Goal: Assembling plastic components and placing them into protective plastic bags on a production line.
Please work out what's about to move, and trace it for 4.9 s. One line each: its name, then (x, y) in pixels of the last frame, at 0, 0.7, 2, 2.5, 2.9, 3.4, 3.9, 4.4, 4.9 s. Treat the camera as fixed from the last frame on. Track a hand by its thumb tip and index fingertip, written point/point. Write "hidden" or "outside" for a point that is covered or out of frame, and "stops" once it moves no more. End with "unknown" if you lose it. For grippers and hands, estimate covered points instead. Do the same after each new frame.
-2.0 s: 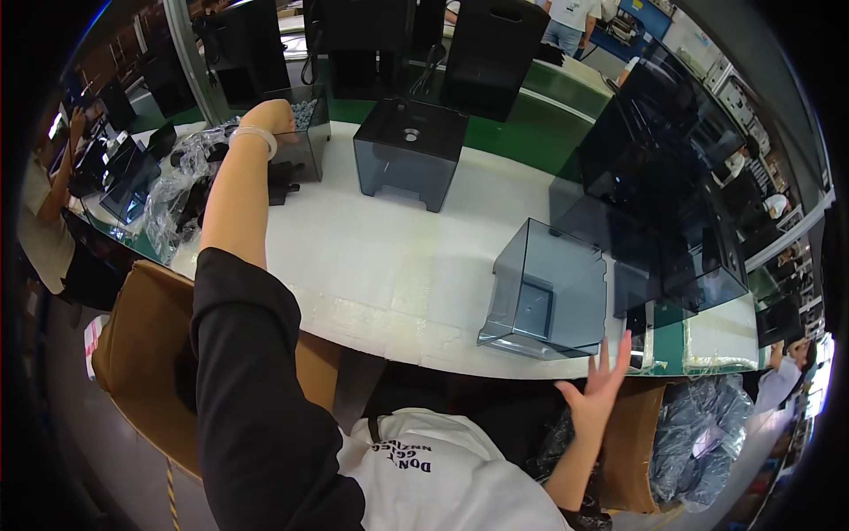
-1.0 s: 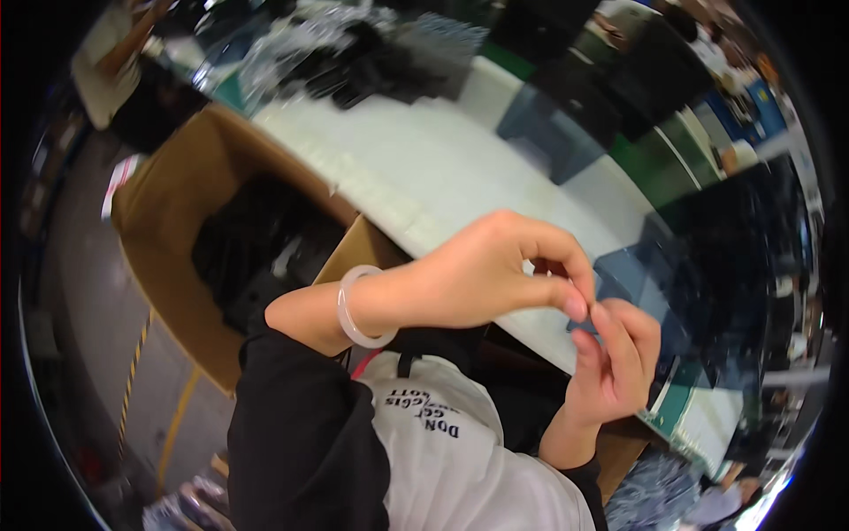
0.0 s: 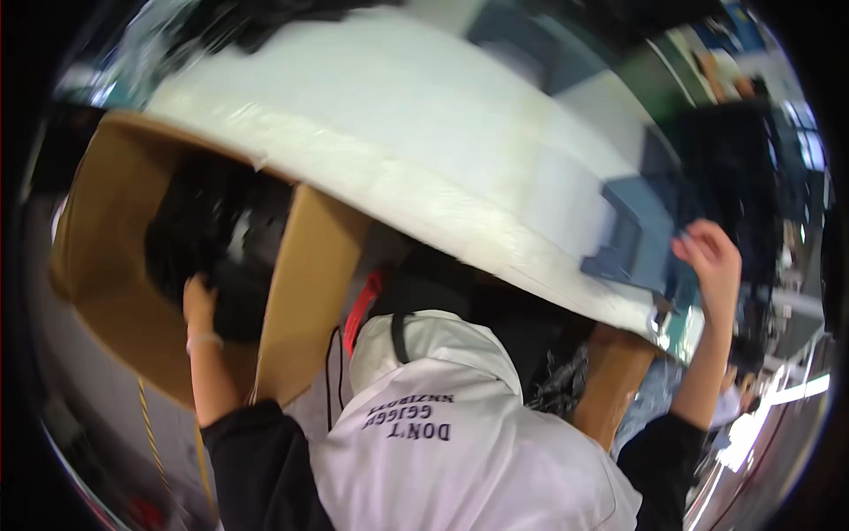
smoky blue tank with black lid: (544, 40) (544, 40) (544, 40) (544, 40) (544, 40) (544, 40) (437, 0) outside outside
black plastic tank lid: (241, 295) (197, 294) (503, 153) (475, 129) (462, 130) (517, 172) (542, 209) stops
left hand: (213, 293)/(204, 276) (166, 276)/(165, 269) (560, 129)/(569, 123) (520, 97)/(531, 93) (507, 101)/(526, 97) (574, 262)/(612, 234) (418, 29)/outside outside outside
right hand: (689, 241)/(691, 231) (631, 238)/(632, 228) (655, 263)/(646, 260) (581, 259)/(583, 260) (578, 259)/(579, 261) (585, 269)/(584, 269) (592, 281)/(592, 281) (589, 311)/(588, 312) (579, 332)/(580, 334)

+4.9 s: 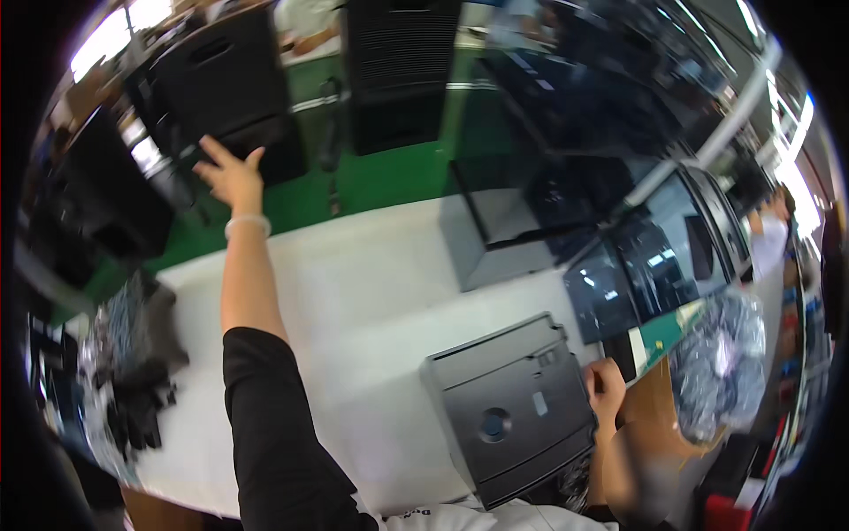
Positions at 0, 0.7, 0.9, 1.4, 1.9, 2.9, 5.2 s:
translucent blue plastic tank: (501, 417) (376, 367) (355, 367) (191, 269) (375, 379) stops
black plastic tank lid: (515, 409) (335, 332) (320, 331) (168, 234) (329, 292) stops
translucent blue plastic tank: hidden hidden hidden (628, 355) (421, 408) (557, 285) (408, 390)
clear plastic bag: hidden hidden hidden (666, 369) (450, 429) (551, 324) (532, 383)
left hand: (264, 150)/(209, 141) (213, 263)/(228, 240) (235, 304)/(225, 274) (144, 271)/(131, 265) (397, 419)/(410, 418) (341, 412)/(291, 347) (495, 173)/(480, 80)
right hand: (589, 371)/(591, 372) (667, 358)/(683, 351) (670, 372)/(694, 364) (702, 371)/(701, 370) (497, 367)/(472, 346) (640, 306)/(628, 298) (783, 127)/(737, 55)

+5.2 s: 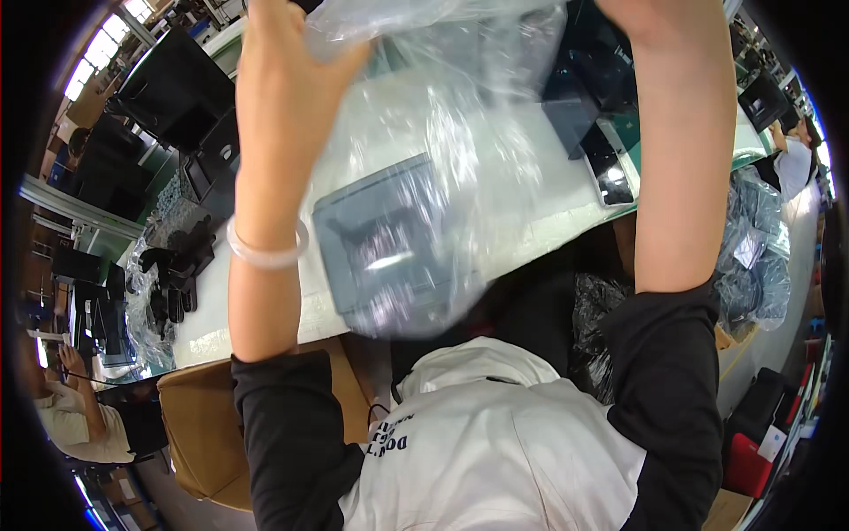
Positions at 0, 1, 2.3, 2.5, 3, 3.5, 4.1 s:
translucent blue plastic tank: (391, 248) (379, 176) (519, 198) (518, 197) (532, 160) stops
small blue plug: hidden hidden hidden hidden (457, 182) (617, 64) hidden
left hand: (359, 17)/outside (244, 203)/(253, 178) (228, 203)/(229, 201) (231, 195)/(225, 186) (420, 177)/(415, 164) (234, 294)/(231, 285) (380, 375)/(370, 372)
right hand: outside (602, 375)/(602, 374) (588, 222)/(578, 202) (569, 242)/(571, 228) (521, 210)/(520, 174) (627, 67)/(613, 53) (573, 123)/(566, 111)

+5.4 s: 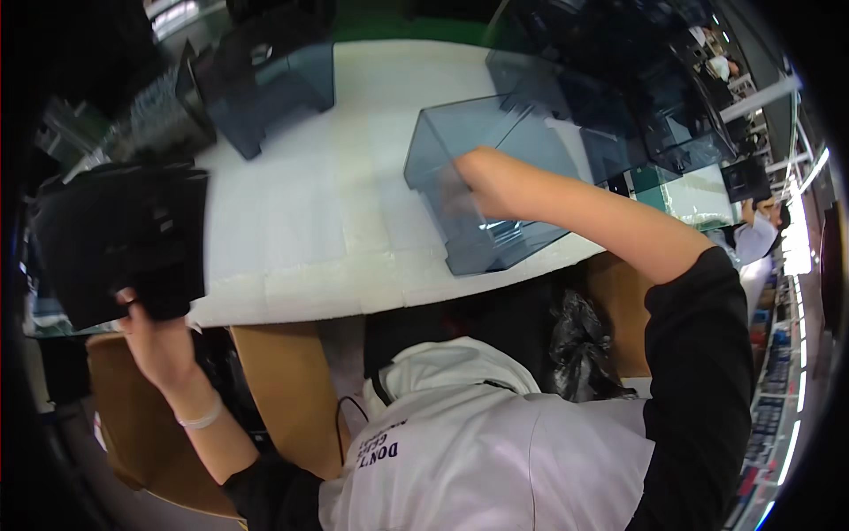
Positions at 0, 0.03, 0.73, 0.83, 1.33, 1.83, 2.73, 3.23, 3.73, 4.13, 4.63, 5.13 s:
translucent blue plastic tank: (272, 93) (272, 93) (272, 93) (272, 93) (272, 93) (272, 93) (262, 54) (282, 45) hidden hidden hidden hidden
black plastic tank lid: (259, 53) (259, 53) (259, 53) (259, 53) (259, 53) (259, 53) (246, 33) (271, 24) hidden hidden hidden hidden
translucent blue plastic tank: (494, 183) (494, 183) (494, 183) (494, 183) (494, 183) (494, 183) (494, 183) (494, 183) (494, 183) (393, 219) (394, 203) (244, 94)
black plastic tank lid: (119, 243) (129, 225) (458, 192) (449, 193) (496, 208) (496, 208) (496, 208) (496, 208) (496, 208) (443, 184) (409, 157) (219, 62)
left hand: (127, 324)/(113, 308) (135, 291)/(119, 273) (393, 217)/(436, 203) (382, 217)/(421, 202) (464, 251)/(487, 198) (245, 159)/(184, 131) (249, 82)/(217, 54) (275, 56)/(216, 30) (213, 41)/(190, 35) (241, 107)/(267, 76) (231, 195)/(210, 133) (191, 92)/(161, 104)
right hand: (459, 204)/(460, 196) (456, 203)/(456, 194) (529, 176)/(521, 177) (525, 178)/(517, 179) (518, 181)/(509, 183) (544, 188)/(535, 190) (541, 201)/(535, 204) (553, 224)/(548, 226) (502, 186)/(503, 182) (645, 278)/(645, 279) (625, 313)/(626, 313) (694, 338)/(695, 335)

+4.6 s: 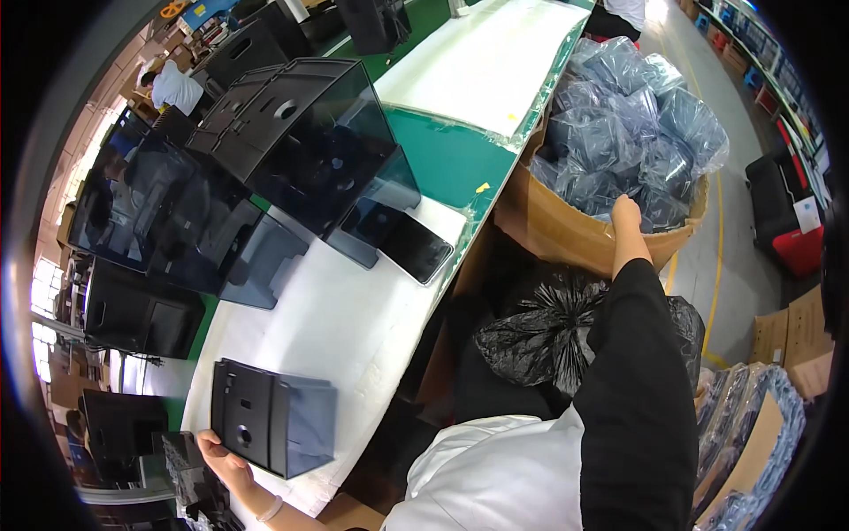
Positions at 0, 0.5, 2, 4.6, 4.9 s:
translucent blue plastic tank: (285, 421) (210, 401) (171, 428) stops
black plastic tank lid: (248, 417) (181, 403) (156, 424) stops
translucent blue plastic tank: hidden (630, 140) (331, 319) (311, 353) (295, 364)
clear plastic bag: hidden (638, 140) (317, 351) (435, 257) (606, 301)
left hand: (239, 466)/(213, 439) (191, 416)/(185, 431) (379, 370)/(329, 362) (322, 373)/(257, 327) (288, 386)/(281, 339)
right hand: (620, 201)/(622, 198) (683, 154)/(683, 148) (377, 280)/(379, 258) (536, 201)/(534, 176) (638, 302)/(637, 291)

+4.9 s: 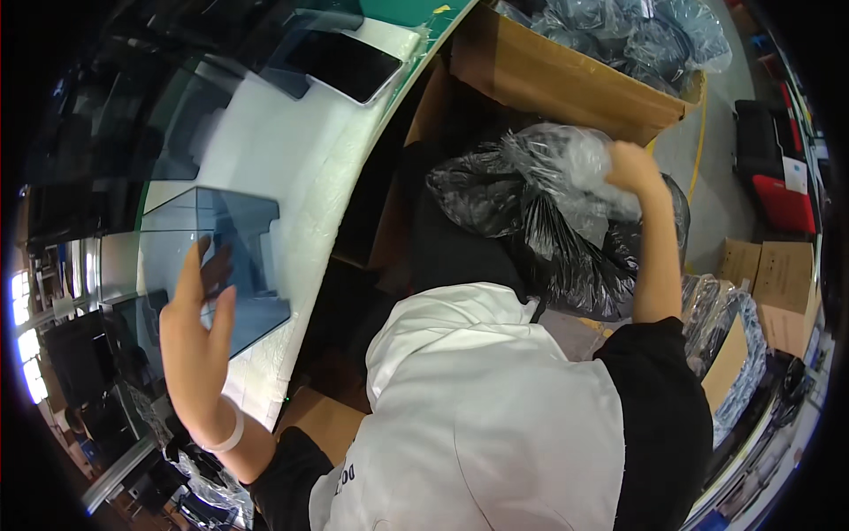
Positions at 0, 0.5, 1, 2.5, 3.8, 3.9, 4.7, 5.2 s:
translucent blue plastic tank: (216, 269) (198, 304) (181, 322) stops
clear plastic bag: (573, 166) (577, 206) hidden hidden hidden hidden hidden hidden
black plastic tank lid: hidden hidden hidden hidden hidden hidden (350, 395) (283, 474)
left hand: (219, 296)/(201, 244) (169, 354)/(173, 354) (137, 399)/(131, 392) (159, 388)/(150, 396) (291, 496)/(287, 492) (294, 492)/(290, 487) (374, 383)/(360, 392) (306, 490)/(288, 485)
right hand: (610, 172)/(608, 162) (541, 236)/(541, 232) (568, 187)/(562, 186) (182, 371)/(134, 348) (262, 177)/(258, 169) (264, 160)/(262, 154) (251, 111)/(240, 111) (253, 299)/(230, 318)

